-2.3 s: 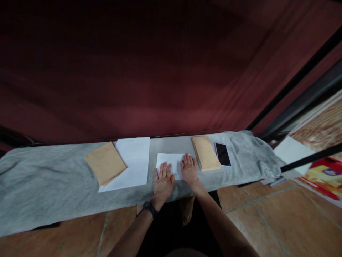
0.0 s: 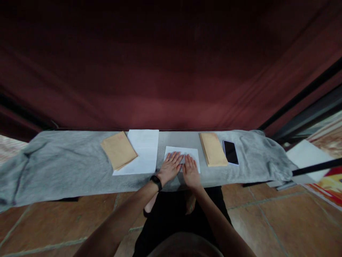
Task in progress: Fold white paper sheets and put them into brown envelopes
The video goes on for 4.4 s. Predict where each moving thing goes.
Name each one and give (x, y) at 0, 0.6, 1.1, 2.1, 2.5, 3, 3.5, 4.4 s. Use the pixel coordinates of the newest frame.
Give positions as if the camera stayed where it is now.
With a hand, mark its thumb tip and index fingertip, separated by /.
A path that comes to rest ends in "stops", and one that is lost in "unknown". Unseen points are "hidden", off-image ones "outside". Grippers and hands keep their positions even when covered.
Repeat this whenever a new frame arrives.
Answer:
left hand: (180, 165)/(183, 157) (179, 167)/(180, 158) (175, 171)/(176, 160) (179, 180)/(183, 169) (182, 173)/(184, 163) (181, 160)/(182, 151) (175, 161)/(171, 151) (175, 164)/(171, 154)
right hand: (185, 166)/(186, 157) (185, 171)/(189, 160) (192, 172)/(195, 162) (184, 177)/(186, 166) (185, 177)/(186, 167) (185, 176)/(185, 166) (196, 171)/(197, 162) (199, 166)/(199, 167)

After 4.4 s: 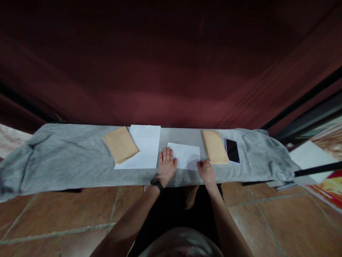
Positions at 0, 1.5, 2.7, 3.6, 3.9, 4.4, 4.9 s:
left hand: (176, 160)/(172, 150) (186, 174)/(190, 166) (175, 166)/(173, 155) (184, 157)/(185, 147) (182, 156)/(183, 146) (178, 154)/(177, 145) (174, 155)/(171, 146)
right hand: (199, 163)/(200, 164) (203, 166)/(204, 162) (190, 162)/(195, 153) (187, 158)/(188, 152) (183, 155)/(183, 148) (187, 154)/(188, 147) (191, 156)/(195, 148)

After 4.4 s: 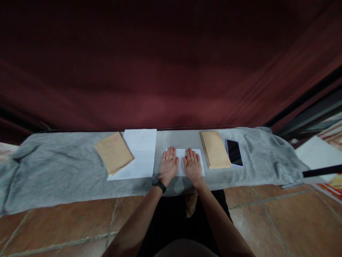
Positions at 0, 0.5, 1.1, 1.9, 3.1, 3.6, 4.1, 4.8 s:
left hand: (177, 159)/(175, 149) (172, 160)/(169, 151) (181, 174)/(182, 162) (175, 180)/(170, 167) (182, 188)/(180, 175) (179, 186)/(172, 172) (185, 181)/(186, 168) (180, 169)/(179, 158)
right hand: (185, 159)/(187, 151) (190, 161)/(194, 152) (184, 174)/(185, 163) (191, 180)/(197, 168) (187, 186)/(190, 173) (194, 184)/(199, 172) (189, 179)/(190, 168) (185, 168)/(189, 158)

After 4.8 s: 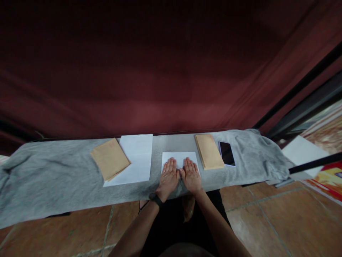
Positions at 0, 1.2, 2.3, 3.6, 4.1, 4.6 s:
left hand: (177, 172)/(175, 161) (175, 172)/(171, 161) (180, 162)/(177, 154) (169, 165)/(164, 156) (169, 171)/(167, 160) (183, 182)/(183, 171)
right hand: (181, 170)/(185, 160) (185, 171)/(187, 162) (181, 163)/(181, 155) (185, 166)/(192, 157) (187, 172)/(194, 162) (186, 176)/(186, 167)

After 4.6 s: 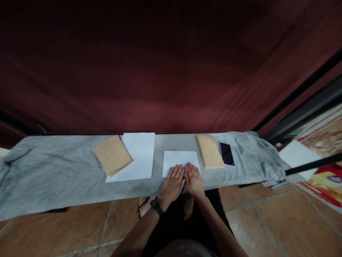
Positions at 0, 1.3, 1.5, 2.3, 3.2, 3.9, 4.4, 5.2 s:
left hand: (184, 180)/(185, 169) (175, 180)/(170, 167) (174, 180)/(169, 168) (175, 181)/(170, 169) (171, 180)/(168, 169) (164, 178)/(170, 171) (179, 182)/(181, 172) (184, 185)/(184, 172)
right hand: (187, 175)/(187, 165) (191, 180)/(196, 168) (192, 180)/(198, 169) unknown

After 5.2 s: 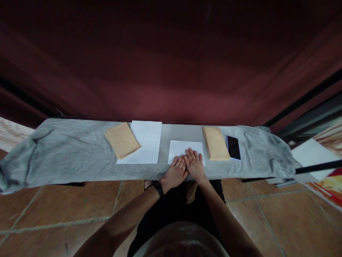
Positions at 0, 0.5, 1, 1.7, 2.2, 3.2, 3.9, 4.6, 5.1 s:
left hand: (188, 173)/(188, 160) (186, 160)/(188, 151) (185, 151)/(185, 143) (179, 151)/(175, 142) (176, 153)/(170, 145) (174, 151)/(173, 154) (172, 171)/(182, 165) (179, 170)/(186, 164) (180, 172)/(188, 163)
right hand: (187, 159)/(186, 151) (187, 155)/(186, 147) (188, 150)/(190, 143) (190, 151)/(198, 145) (193, 160)/(201, 152) (196, 169)/(202, 160) (205, 170)/(205, 161) (180, 153)/(178, 148) (191, 151)/(194, 143)

